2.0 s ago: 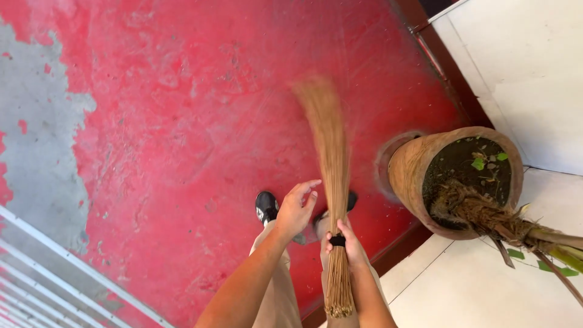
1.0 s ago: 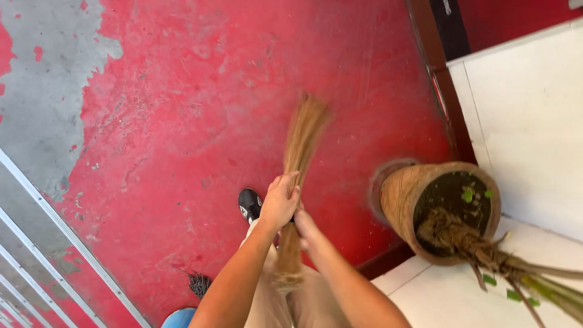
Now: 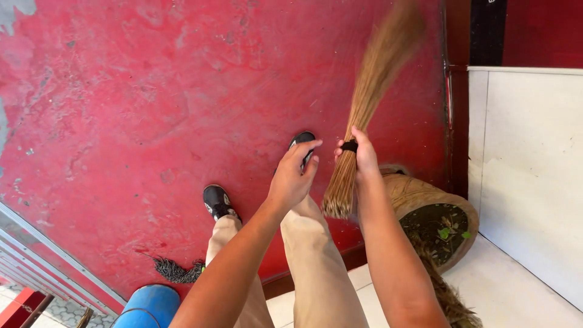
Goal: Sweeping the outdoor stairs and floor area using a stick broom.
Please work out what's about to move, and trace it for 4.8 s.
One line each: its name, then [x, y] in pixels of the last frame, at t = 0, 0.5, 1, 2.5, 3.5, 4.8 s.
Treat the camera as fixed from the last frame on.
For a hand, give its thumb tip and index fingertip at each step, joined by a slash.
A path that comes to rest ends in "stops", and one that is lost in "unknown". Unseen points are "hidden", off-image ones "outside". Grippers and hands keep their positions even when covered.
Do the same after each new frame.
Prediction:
stick broom with black band: [363, 109] [371, 69] [400, 31] [325, 94] [417, 23] outside
left hand: [315, 160]/[322, 144] [318, 124]/[322, 108] [305, 100]/[308, 81] [283, 56]/[288, 37] outside outside
right hand: [355, 126]/[352, 131] [373, 92]/[378, 94] [417, 58]/[405, 71] [341, 126]/[356, 126] [434, 25]/[417, 47] outside

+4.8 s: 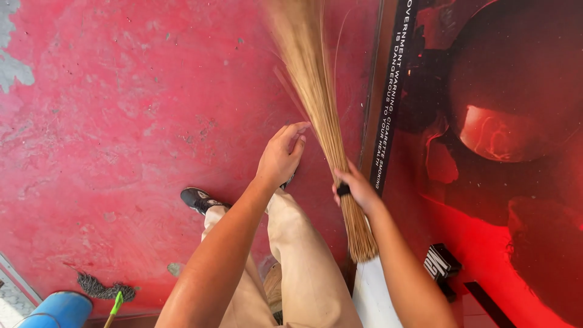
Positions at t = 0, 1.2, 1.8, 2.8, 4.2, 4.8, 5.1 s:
stick broom with black band: [326, 128] [376, 4] outside [301, 62] [183, 136] [197, 87] [152, 34]
left hand: [303, 141]/[310, 128] [278, 62]/[282, 41] [277, 39]/[276, 14] [205, 93]/[182, 72] [214, 231]/[184, 193] [214, 176]/[196, 145] [209, 124]/[165, 102]
right hand: [337, 169]/[342, 156] [376, 37]/[367, 54] outside [301, 93]/[307, 85] [202, 168]/[205, 149] [202, 119]/[211, 103] [176, 71]/[179, 55]

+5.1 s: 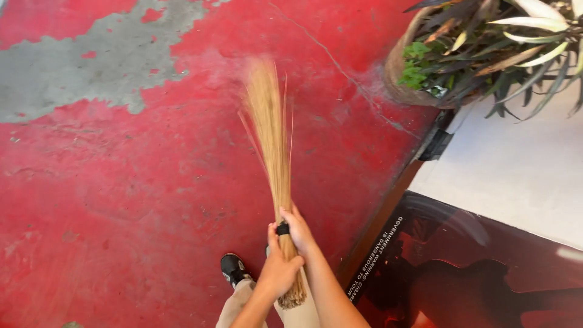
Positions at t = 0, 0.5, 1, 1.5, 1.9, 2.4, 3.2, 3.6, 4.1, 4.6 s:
stick broom with black band: [280, 182] [244, 176] [362, 17] outside outside outside outside outside outside outside
left hand: [298, 259]/[269, 225] [269, 244]/[236, 217] [343, 65]/[340, 38] outside outside outside outside outside outside outside
right hand: [283, 210]/[282, 197] [252, 197]/[247, 183] [340, 49]/[331, 52] outside outside outside outside outside outside outside

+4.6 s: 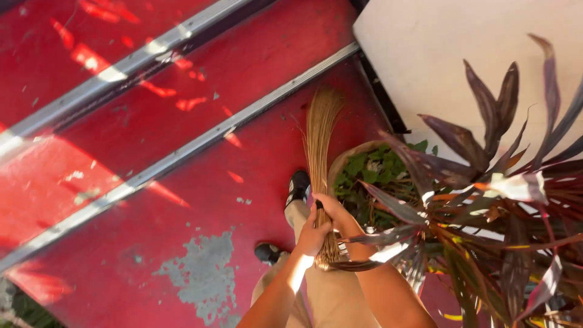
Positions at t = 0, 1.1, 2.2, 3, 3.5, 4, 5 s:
stick broom with black band: [319, 178] [306, 219] [272, 231] [278, 228] [262, 224] [239, 251] [271, 285]
left hand: [336, 226]/[319, 203] [334, 268]/[313, 247] [308, 286]/[280, 264] [293, 290]/[286, 267] [285, 269]/[269, 258] [269, 297]/[260, 282] outside
right hand: [306, 192]/[312, 198] [311, 227]/[308, 233] [283, 231]/[285, 240] [284, 226]/[284, 236] [265, 227]/[269, 231] [251, 256]/[254, 263] [277, 286]/[276, 284]

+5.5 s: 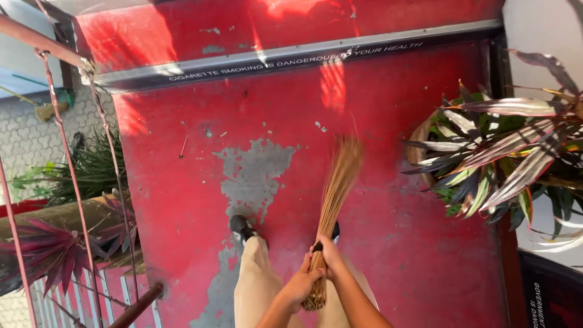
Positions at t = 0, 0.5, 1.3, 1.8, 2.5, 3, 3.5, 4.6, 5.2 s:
stick broom with black band: [328, 219] [279, 217] [254, 156] [255, 134] [221, 141] [98, 172] [155, 190] [158, 204] [120, 190]
left hand: [319, 271]/[313, 252] [271, 269]/[263, 252] [243, 193]/[238, 179] [232, 183]/[235, 168] [197, 173]/[206, 163] [95, 201]/[95, 193] [150, 226]/[149, 218] [164, 245]/[156, 234] [127, 218]/[126, 220]
right hand: [322, 235]/[316, 244] [275, 231]/[272, 238] [253, 165]/[257, 173] [254, 153]/[253, 159] [229, 151]/[231, 157] [119, 180]/[120, 187] [170, 202]/[168, 216] [170, 216]/[170, 225] [124, 203]/[128, 207]

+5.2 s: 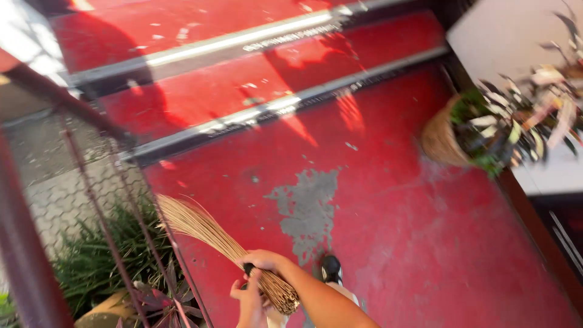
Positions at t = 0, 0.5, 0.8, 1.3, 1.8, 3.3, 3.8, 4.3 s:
stick broom with black band: [230, 249] [240, 284] [344, 265] [452, 326] outside outside outside outside
left hand: [255, 273]/[242, 281] [265, 303]/[254, 300] [368, 305]/[375, 289] outside outside outside outside outside
right hand: [240, 261]/[242, 265] [254, 303]/[261, 312] [330, 269]/[323, 266] [434, 320]/outside outside outside outside outside

